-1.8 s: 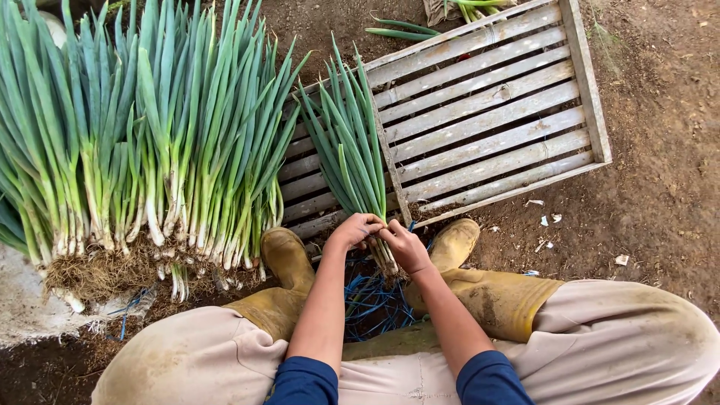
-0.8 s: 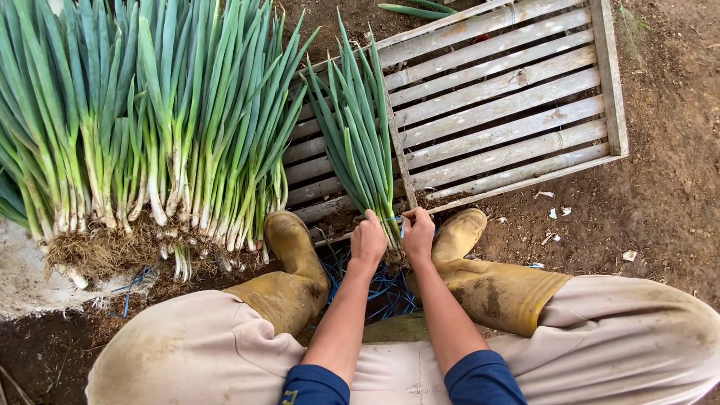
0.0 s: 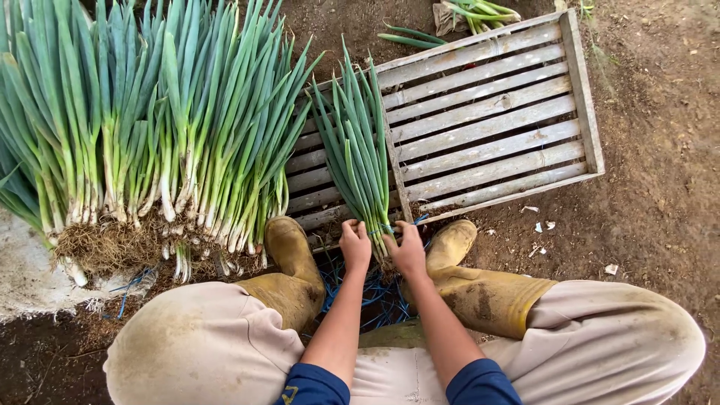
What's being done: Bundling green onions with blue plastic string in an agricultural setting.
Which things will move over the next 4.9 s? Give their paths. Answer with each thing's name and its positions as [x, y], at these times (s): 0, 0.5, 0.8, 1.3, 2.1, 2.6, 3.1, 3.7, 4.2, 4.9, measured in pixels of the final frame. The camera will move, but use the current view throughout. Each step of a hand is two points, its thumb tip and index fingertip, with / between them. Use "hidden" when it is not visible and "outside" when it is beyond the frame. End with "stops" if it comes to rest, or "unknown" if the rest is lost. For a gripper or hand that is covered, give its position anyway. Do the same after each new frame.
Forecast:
bunch of green onions: [360, 166] [366, 160] [392, 115] outside [697, 141] [662, 204] [607, 235] [612, 252] [625, 272] [625, 272]
blue plastic string: [379, 231] [416, 196] [451, 163] [566, 56] [608, 192] [582, 238] [541, 252] hidden hidden hidden
left hand: [361, 223]/[356, 225] [389, 189]/[356, 197] [418, 163]/[383, 140] outside [642, 166]/[620, 143] [604, 224]/[597, 203] [542, 250]/[536, 238] [556, 254]/[562, 238] [529, 218]/[536, 205] [332, 182]/[332, 179]
right hand: [381, 237]/[395, 224] [383, 245]/[396, 217] [387, 219]/[410, 184] [515, 99]/[597, 42] [591, 189]/[655, 178] [566, 229]/[606, 239] [534, 248]/[564, 257] [539, 256]/[558, 255] [586, 228]/[606, 218] [324, 176]/[327, 168]

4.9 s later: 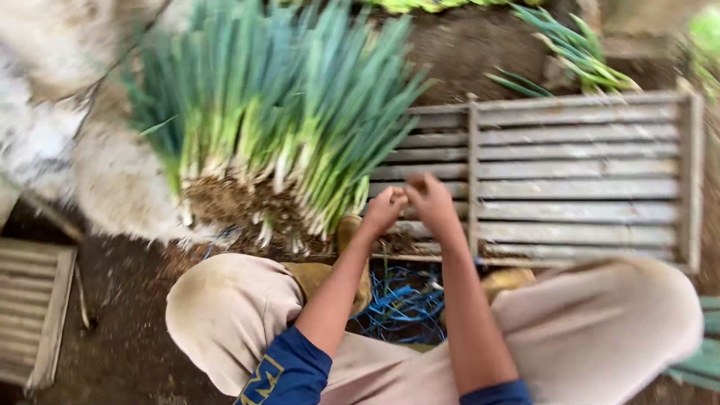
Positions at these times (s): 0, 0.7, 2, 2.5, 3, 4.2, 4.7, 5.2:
bunch of green onions: hidden hidden [472, 131] [455, 150] [451, 145] stops
left hand: [406, 197]/[405, 195] [303, 190]/[278, 176] [431, 199]/[426, 198] [418, 228]/[415, 219] [400, 236]/[396, 232] [416, 247]/[411, 252] [402, 238]/[398, 246] [474, 212]/[472, 220]
right hand: [405, 190]/[408, 184] [340, 208]/[339, 206] [438, 193]/[471, 170] [439, 209]/[452, 193] [273, 191]/[268, 172] [428, 270]/[429, 269] [397, 265]/[400, 269] [505, 207]/[499, 211]

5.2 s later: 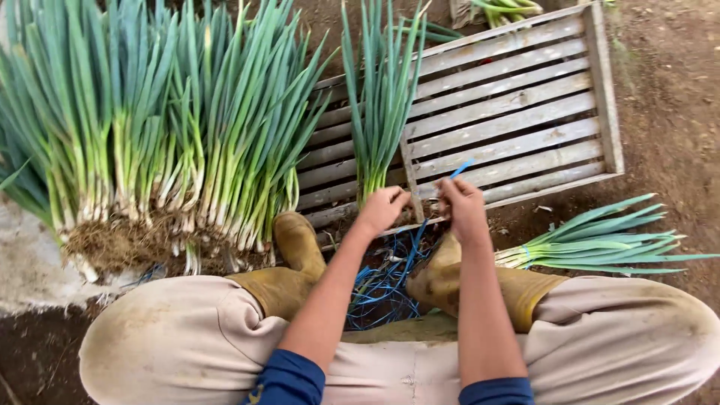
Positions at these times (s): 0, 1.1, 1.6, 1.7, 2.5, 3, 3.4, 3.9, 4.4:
bunch of green onions: [380, 118] [380, 118] [380, 118] [380, 118] [394, 121] [442, 107] [389, 122] [395, 132] [409, 134]
blue plastic string: [441, 194] [499, 180] [456, 157] [433, 155] [341, 132] [395, 148] [435, 164] [440, 173] [420, 189]
left hand: [411, 193]/[411, 200] [371, 118]/[374, 128] [433, 148]/[448, 153] [406, 138]/[424, 143] [297, 142]/[315, 142] [409, 146]/[415, 148] [394, 149]/[402, 148] [383, 164]/[389, 159] [373, 173]/[382, 176]
right hand: [442, 182]/[437, 187] [578, 160]/[563, 157] [473, 153]/[461, 156] [469, 157]/[459, 159] [385, 190]/[399, 177] [421, 188]/[429, 167] [400, 175]/[421, 169] [422, 168]/[412, 160] [434, 179]/[423, 175]

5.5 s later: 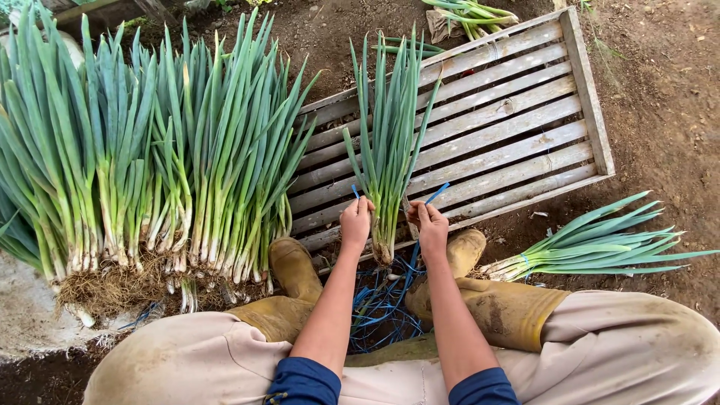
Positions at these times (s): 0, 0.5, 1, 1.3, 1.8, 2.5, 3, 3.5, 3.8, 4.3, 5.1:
blue plastic string: [419, 206] [394, 198] [378, 201] [384, 203] [393, 206] [397, 214] [401, 216] [406, 216] [404, 218] stops
left hand: [363, 199]/[373, 212] [374, 194]/[382, 201] [382, 193]/[385, 191] [394, 195]/[393, 193] [385, 198]/[392, 205] [383, 212]/[388, 213] [375, 221]/[376, 221] [390, 207]/[391, 210] [387, 207]/[385, 198] [379, 211]/[376, 199] [384, 218]/[381, 223]
right hand: [422, 204]/[412, 203] [399, 200]/[391, 199] [379, 210]/[380, 201] [383, 206]/[378, 202] [392, 213]/[392, 212] [402, 211]/[403, 214] [416, 213]/[418, 214] [422, 212]/[424, 213] [421, 215]/[424, 214] [418, 216]/[422, 215] [410, 235]/[411, 238]

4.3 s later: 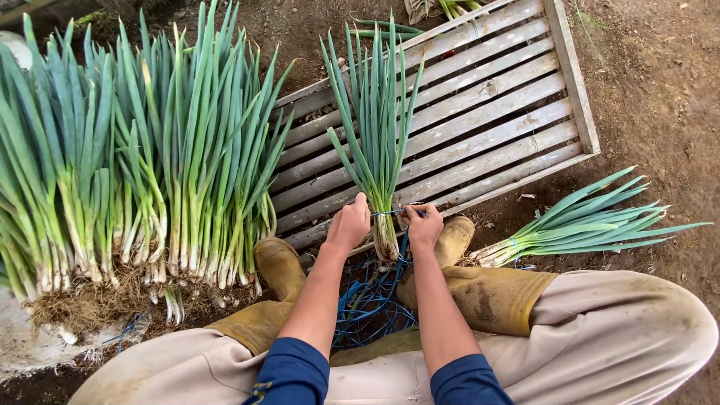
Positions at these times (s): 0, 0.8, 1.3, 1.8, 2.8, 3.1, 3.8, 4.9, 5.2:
left hand: [364, 205]/[361, 193] [371, 212]/[368, 217] [373, 209]/[366, 219] [372, 211]/[362, 223] [378, 214]/[362, 226] [387, 213]/[366, 225] [376, 222]/[359, 234] stops
right hand: [405, 207]/[409, 206] [399, 228]/[399, 231] [401, 205]/[400, 208] [413, 189]/[402, 189] [409, 181]/[400, 190] [406, 182]/[399, 192] [405, 186]/[397, 196] [405, 196]/[398, 201] [392, 198]/[393, 194]

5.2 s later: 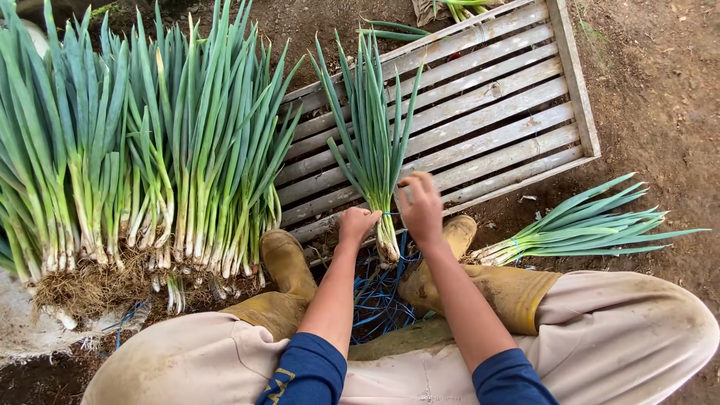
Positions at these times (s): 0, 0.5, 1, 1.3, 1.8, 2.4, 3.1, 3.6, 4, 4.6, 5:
left hand: [379, 209]/[365, 222] [379, 212]/[364, 224] [381, 210]/[364, 227] [378, 216]/[365, 227] [379, 216]/[365, 226] [385, 215]/[367, 228] [387, 214]/[370, 226] [386, 214]/[370, 228] [386, 215]/[369, 230] [384, 208]/[378, 215] [393, 205]/[386, 202]
right hand: [397, 191]/[398, 186] [390, 217]/[393, 214] [399, 217]/[398, 215] [406, 218]/[403, 222] [406, 217]/[403, 220] [403, 218]/[405, 222] [399, 205]/[393, 210] [394, 212]/[388, 206] [392, 211]/[395, 203] [383, 219]/[382, 213] [385, 216]/[381, 213]

